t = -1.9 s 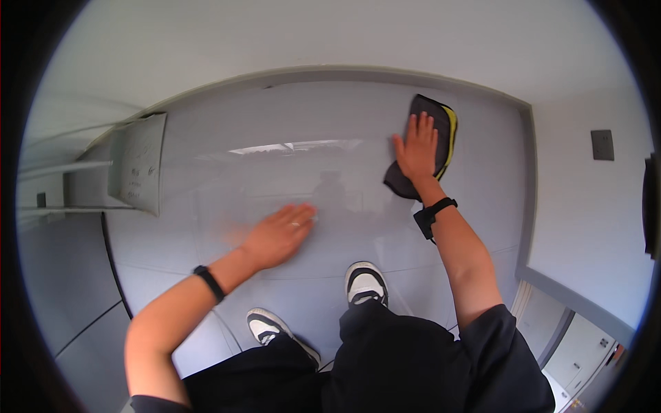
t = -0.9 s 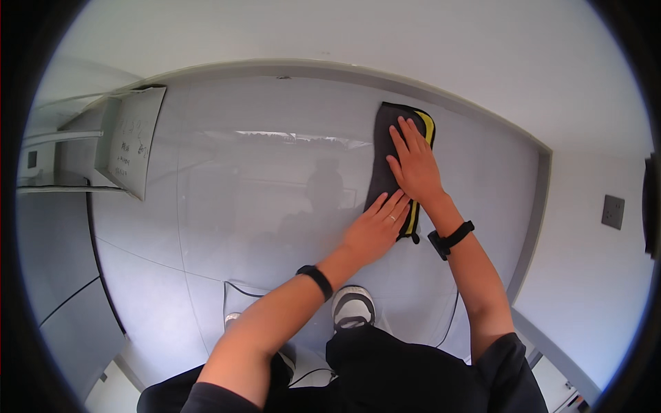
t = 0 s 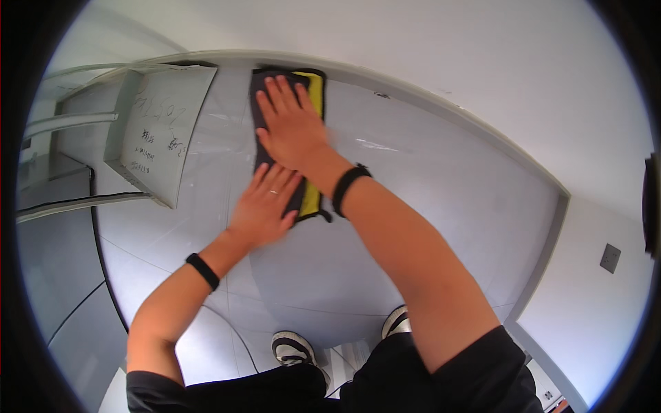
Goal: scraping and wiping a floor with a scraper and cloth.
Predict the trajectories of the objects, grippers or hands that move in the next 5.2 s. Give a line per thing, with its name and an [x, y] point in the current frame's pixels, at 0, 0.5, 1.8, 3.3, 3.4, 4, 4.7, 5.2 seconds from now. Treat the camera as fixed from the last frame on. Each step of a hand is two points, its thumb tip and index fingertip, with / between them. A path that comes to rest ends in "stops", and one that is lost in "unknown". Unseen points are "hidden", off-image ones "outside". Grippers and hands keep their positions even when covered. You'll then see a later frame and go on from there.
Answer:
gray and yellow cloth: [287, 145] [258, 167] [255, 227] [255, 227] [255, 227] [255, 227] [247, 228] [243, 231]
long-handled metal dustpan: [155, 132] [155, 132] [162, 143] [351, 276] [359, 273] [501, 298] [537, 249] [544, 234]
left hand: [292, 214]/[295, 174] [267, 233]/[264, 197] [128, 186]/[117, 169] [302, 184]/[317, 186] [315, 185]/[328, 185] [311, 171]/[311, 147] [250, 184]/[249, 165] [256, 187]/[257, 166]
right hand: [259, 128]/[262, 91] [227, 162]/[221, 126] [449, 301]/[447, 285] outside/[451, 405] [457, 412]/[462, 398] [571, 324]/[556, 343] [589, 263]/[578, 272] [595, 253]/[587, 259]

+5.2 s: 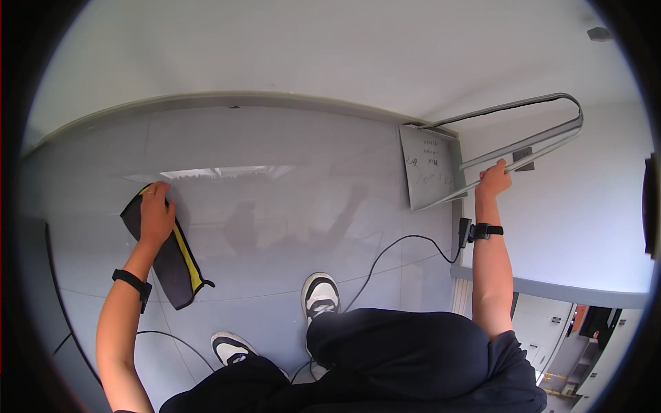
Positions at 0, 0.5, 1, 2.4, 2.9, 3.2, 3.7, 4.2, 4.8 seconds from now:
gray and yellow cloth: [168, 248] [168, 247] [164, 246] [185, 231] [138, 175] [131, 164] [225, 200] [171, 184] [152, 193]
long-handled metal dustpan: [432, 167] [433, 163] [408, 157] stops
left hand: [169, 203]/[167, 186] [174, 208]/[175, 190] [183, 230]/[179, 210] [209, 275]/[194, 248] [146, 220]/[137, 190] [141, 211]/[132, 180] [230, 251]/[225, 217] [179, 237]/[174, 205] [101, 245]/[101, 221]
right hand: [501, 160]/[495, 170] [503, 172]/[496, 180] [399, 257]/[401, 250] [173, 237]/[157, 208] [130, 176]/[126, 143] [123, 167]/[122, 134] [219, 201]/[213, 167] [160, 186]/[153, 153] [145, 193]/[137, 155]

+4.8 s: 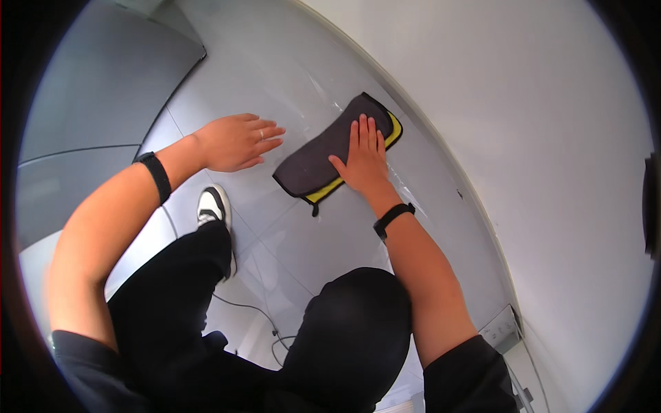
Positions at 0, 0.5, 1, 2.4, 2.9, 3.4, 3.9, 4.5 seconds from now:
gray and yellow cloth: [335, 153] [336, 155] [350, 159] [334, 126] [262, 39] [268, 54] [336, 138] [303, 113]
left hand: [259, 161]/[278, 140] [239, 152]/[261, 131] [254, 110]/[274, 97] [307, 175]/[326, 144] [258, 72]/[253, 47] [262, 98]/[258, 70] [299, 176]/[321, 146] [246, 134]/[282, 105]
right hand: [333, 156]/[358, 120] [339, 164]/[362, 126] [351, 167]/[372, 131] [336, 107]/[352, 80] [254, 27]/[264, 10] [259, 43]/[268, 22] [340, 126]/[361, 104] [323, 110]/[360, 95]

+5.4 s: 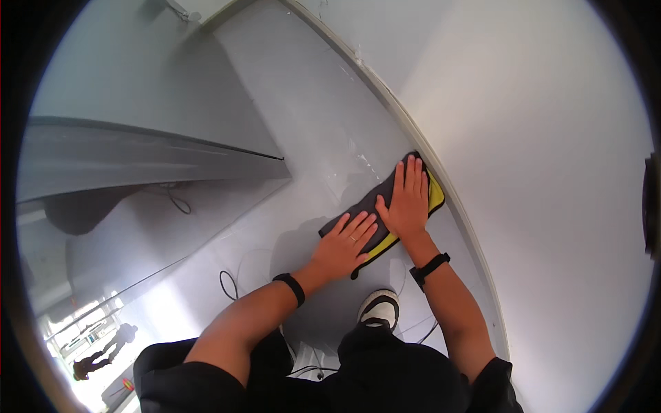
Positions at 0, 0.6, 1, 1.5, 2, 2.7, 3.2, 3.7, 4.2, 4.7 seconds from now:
gray and yellow cloth: [380, 213] [371, 210] [366, 195] [373, 223] [400, 274] [418, 323] [410, 318] [409, 327] stops
left hand: [363, 259]/[372, 229] [360, 259]/[363, 226] [364, 225]/[345, 197] [385, 249]/[363, 233] [405, 299]/[389, 286] [398, 343]/[410, 325] [381, 327]/[399, 317] [396, 322]/[409, 307] stops
right hand: [382, 195]/[403, 163] [379, 224]/[386, 194] [370, 203]/[379, 169] [377, 214]/[385, 180] [403, 270]/[414, 241] [416, 332]/[435, 319] [436, 323]/[443, 321] [430, 319]/[450, 311] [438, 315]/[455, 306] [428, 325]/[443, 315]

